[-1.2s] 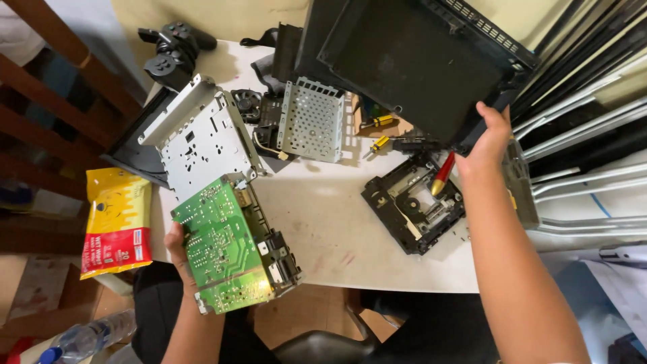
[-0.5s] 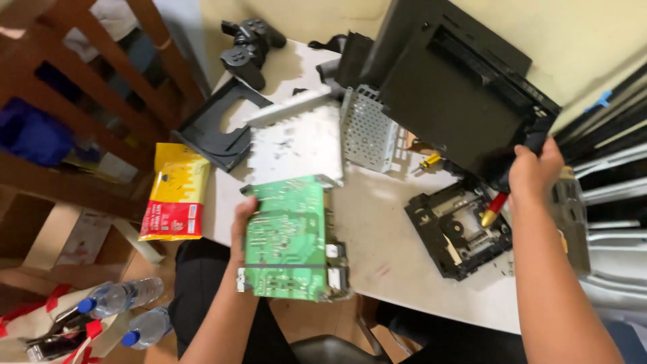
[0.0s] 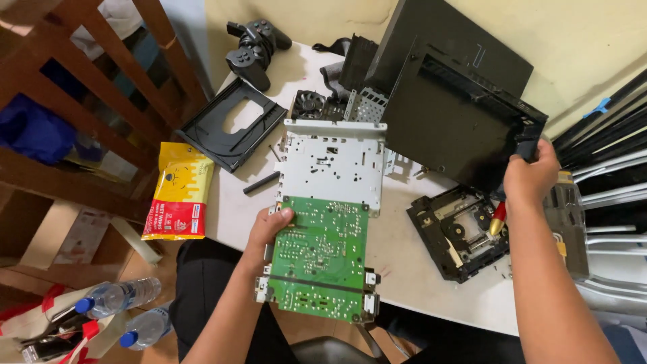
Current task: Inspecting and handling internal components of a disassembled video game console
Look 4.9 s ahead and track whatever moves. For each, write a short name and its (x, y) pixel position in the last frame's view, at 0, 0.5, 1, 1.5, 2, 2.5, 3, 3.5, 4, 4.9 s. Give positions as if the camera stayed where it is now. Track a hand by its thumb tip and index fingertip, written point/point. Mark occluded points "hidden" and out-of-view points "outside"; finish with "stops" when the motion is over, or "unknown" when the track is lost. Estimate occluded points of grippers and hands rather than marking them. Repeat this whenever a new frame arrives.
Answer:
metal chassis with green circuit board: (326, 212) (335, 222) (332, 219) (353, 251) (367, 261) (373, 270) (336, 257) (346, 245) (351, 238) (338, 231)
black plastic console bottom shell: (463, 119) (469, 134) (505, 156) stops
left hand: (287, 214)/(288, 229) (306, 224)/(298, 230) (302, 228)/(294, 232) (324, 272)/(323, 257) (336, 284)/(336, 264) (342, 299)/(340, 273) (319, 297)/(317, 278) (334, 280)/(321, 269) (333, 282)/(327, 281) (313, 275)/(311, 277)
right hand: (518, 163)/(529, 143) (526, 161)/(551, 147) (544, 255)/(565, 247) (446, 284)/(487, 256) (445, 283)/(479, 255) (445, 283)/(482, 253) (459, 305)/(462, 284) (397, 308)/(426, 259) (403, 295)/(427, 252) (480, 294)/(479, 277)

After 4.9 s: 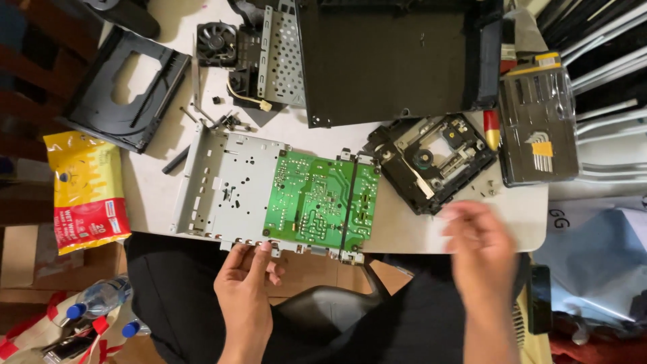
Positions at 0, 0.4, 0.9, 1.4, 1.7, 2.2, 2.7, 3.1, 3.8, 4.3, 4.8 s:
black plastic console bottom shell: (398, 56) (398, 56) (398, 56) (398, 56) (398, 56) (398, 56) (405, 88) (401, 77) outside outside outside
black optical disc drive assembly: (431, 160) (431, 160) (437, 163) (443, 170) (444, 182) (444, 187) (439, 180) (457, 169) (450, 172) (444, 170) (431, 169)
left hand: (265, 248)/(264, 250) (268, 249)/(266, 249) (269, 250)/(270, 249) (267, 249)/(267, 249) (272, 259)/(269, 246) (285, 161)/(274, 146) (316, 91)/(290, 86) (314, 82)/(290, 45) outside (168, 48)/(138, 47) (197, 54)/(190, 55)
right hand: (448, 228)/(446, 209) (456, 201)/(459, 200) (465, 191)/(462, 190) (464, 197)/(469, 180) (465, 206)/(465, 187) (460, 210)/(459, 192) (454, 203)/(454, 183) (473, 188)/(479, 170) (460, 214)/(467, 195) (455, 212)/(463, 195) (444, 212)/(452, 188)

